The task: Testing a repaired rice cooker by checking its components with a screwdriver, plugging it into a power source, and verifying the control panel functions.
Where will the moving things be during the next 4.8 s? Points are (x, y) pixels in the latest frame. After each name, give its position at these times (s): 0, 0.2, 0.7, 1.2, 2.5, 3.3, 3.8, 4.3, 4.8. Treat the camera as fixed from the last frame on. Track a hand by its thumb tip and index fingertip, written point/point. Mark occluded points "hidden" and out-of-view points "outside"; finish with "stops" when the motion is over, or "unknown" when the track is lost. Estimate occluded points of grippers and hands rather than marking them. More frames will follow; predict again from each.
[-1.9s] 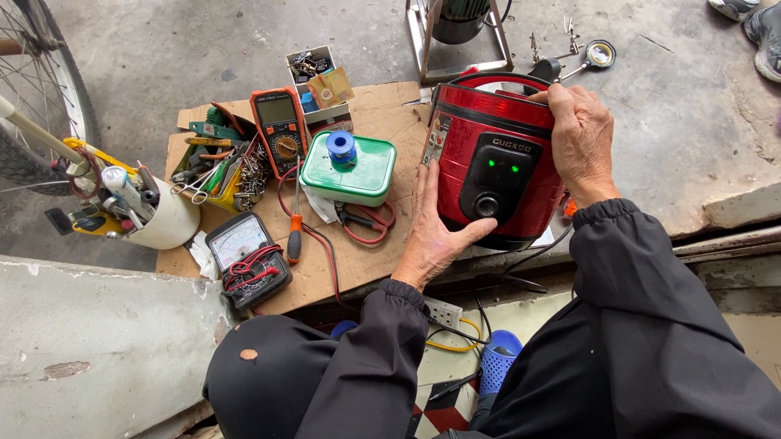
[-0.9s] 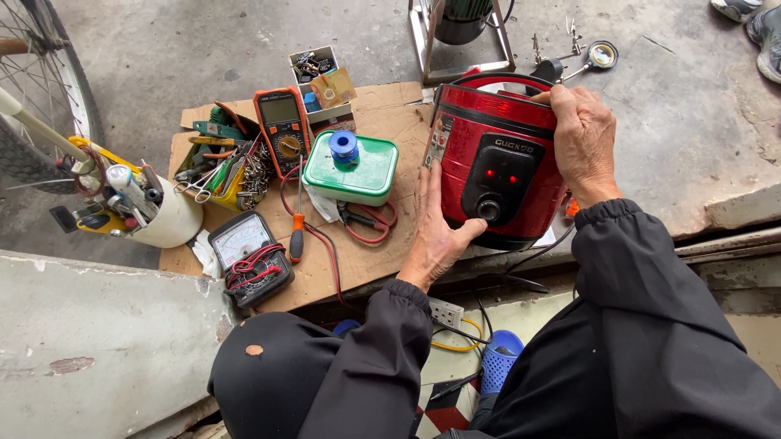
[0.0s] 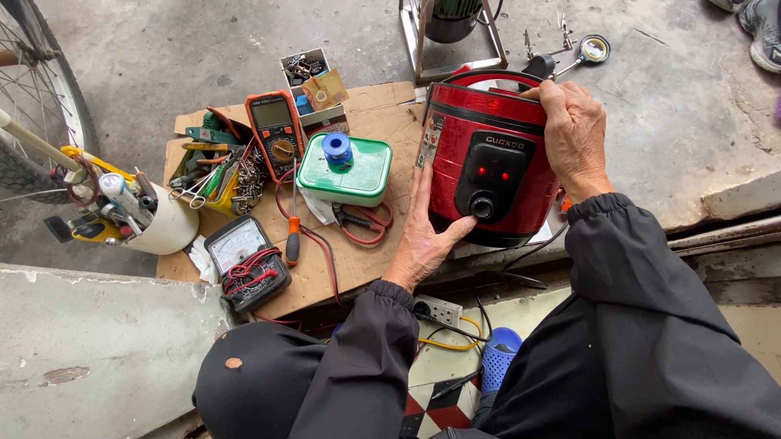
red rice cooker body: (488, 178) (489, 179) (493, 176) (492, 175) (489, 180) (478, 226) (464, 195) (455, 196) (454, 196)
black and red rice cooker lid: (492, 95) (492, 95) (495, 97) (496, 98) (494, 101) (495, 163) (494, 151) (489, 147) (488, 148)
left hand: (472, 219)/(427, 161) (476, 225)/(427, 162) (486, 228)/(429, 162) (486, 221)/(429, 163) (470, 203)/(424, 166) (404, 247)/(422, 238) (415, 233)/(424, 226) (427, 235)/(425, 231) (426, 234)/(426, 231)
right hand: (548, 86)/(517, 101) (548, 86)/(518, 103) (546, 87)/(522, 97) (544, 86)/(522, 99) (541, 93)/(518, 104) (504, 140)/(517, 106) (490, 141)/(493, 114) (482, 138)/(490, 111) (481, 139)/(490, 112)

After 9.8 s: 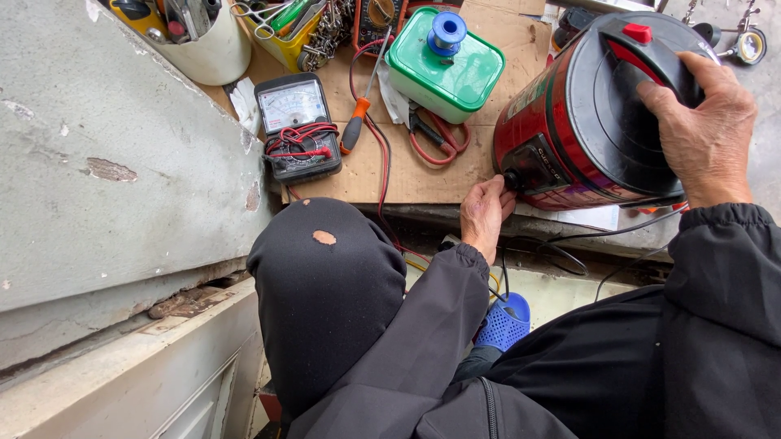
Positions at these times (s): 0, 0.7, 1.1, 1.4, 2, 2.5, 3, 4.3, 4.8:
left hand: (499, 178)/(504, 180) (503, 176)/(506, 180) (515, 176)/(508, 181) stops

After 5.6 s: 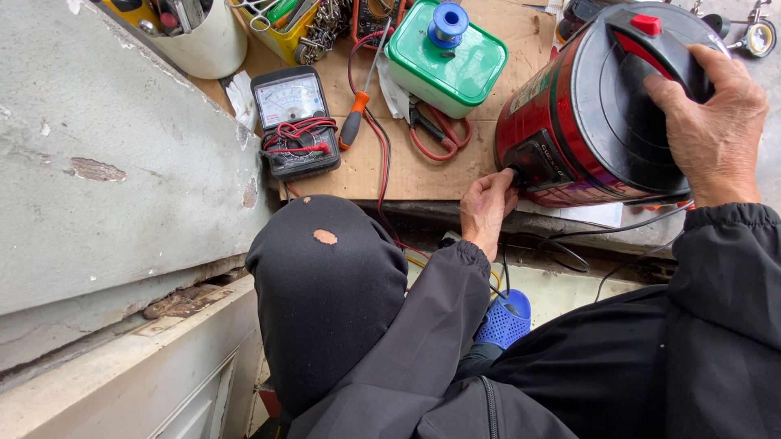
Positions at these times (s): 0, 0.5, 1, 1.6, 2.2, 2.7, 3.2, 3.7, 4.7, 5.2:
red rice cooker body: (566, 138) (566, 138) (565, 138) (594, 112) (638, 99) (637, 95) (636, 96) (638, 94) (597, 122) (573, 140)
black and red rice cooker lid: (648, 94) (646, 94) (646, 93) (682, 62) (735, 53) (742, 52) (741, 53) (741, 53) (689, 70) (651, 92)
left hand: (508, 171)/(507, 176) (513, 173)/(502, 173) (514, 174)/(499, 172) (541, 151)/(527, 152) (606, 106)/(566, 135) (603, 103)/(568, 129) (604, 104)/(568, 125) (602, 104)/(567, 125) (566, 134)/(539, 145) (523, 152)/(513, 152)
right hand: (651, 80)/(676, 52) (650, 79)/(679, 50) (650, 80)/(678, 49) (705, 32)/outside (767, 12)/outside (771, 11)/outside (772, 9)/outside (771, 11)/outside (728, 36)/(755, 0) (653, 70)/(686, 29)

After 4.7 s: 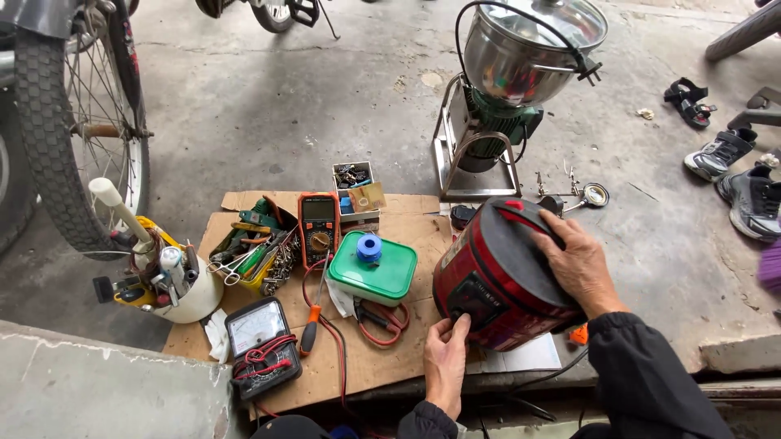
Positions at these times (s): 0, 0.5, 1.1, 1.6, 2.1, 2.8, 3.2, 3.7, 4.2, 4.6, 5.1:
red rice cooker body: (494, 290) (484, 305) (484, 302) (485, 303) (485, 300) (479, 309) (478, 306) (486, 296) stops
black and red rice cooker lid: (527, 254) (508, 273) (507, 273) (507, 274) (507, 272) (494, 282) (508, 276) (639, 296) (647, 297) (632, 293) (634, 291)
left hand: (464, 315)/(455, 320) (443, 331)/(442, 326) (444, 331)/(444, 329) (436, 329)/(435, 327) (435, 341)/(437, 334) (432, 347)/(439, 345) (421, 345)/(439, 348) (511, 279)/(501, 290) (501, 313)/(481, 298) (490, 341)/(495, 291) (491, 335)/(495, 290)
right hand: (535, 234)/(542, 210) (500, 262)/(511, 233) (500, 264)/(511, 234) (500, 263)/(511, 233) (501, 261)/(513, 234) (462, 232)/(507, 259) (483, 229)/(486, 240) (737, 269)/(688, 315) (728, 269)/(702, 320) (706, 264)/(690, 313) (711, 263)/(684, 309)

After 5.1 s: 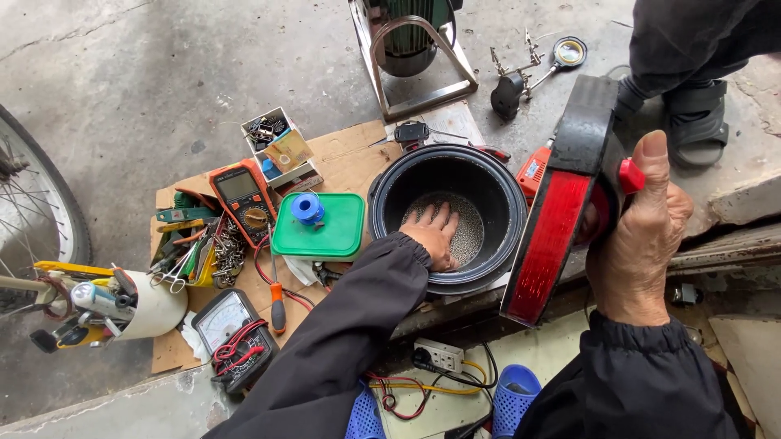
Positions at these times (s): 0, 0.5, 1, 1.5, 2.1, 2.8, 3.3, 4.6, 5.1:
red rice cooker body: (447, 221) (447, 221) (447, 221) (447, 221) (455, 237) (450, 223) (449, 224) (452, 226) (446, 217)
black and red rice cooker lid: (566, 201) (564, 202) (550, 198) (442, 206) (441, 208) (453, 196) (453, 194) (450, 200) (428, 194)
left hand: (458, 264)/(457, 212) (474, 276)/(461, 277) (466, 285)/(432, 286) (291, 201)/(269, 176) (365, 242)/(371, 222) (407, 302)/(403, 283) (405, 302)/(404, 285) (409, 301)/(416, 292) (404, 295)/(404, 284)
right hand: (659, 138)/(633, 208) (662, 136)/(634, 216) (642, 133)/(595, 176) (419, 151)/(446, 177) (405, 169)/(431, 180) (429, 148)/(458, 173) (430, 149)/(458, 171) (423, 155)/(454, 177) (436, 179)/(423, 150)

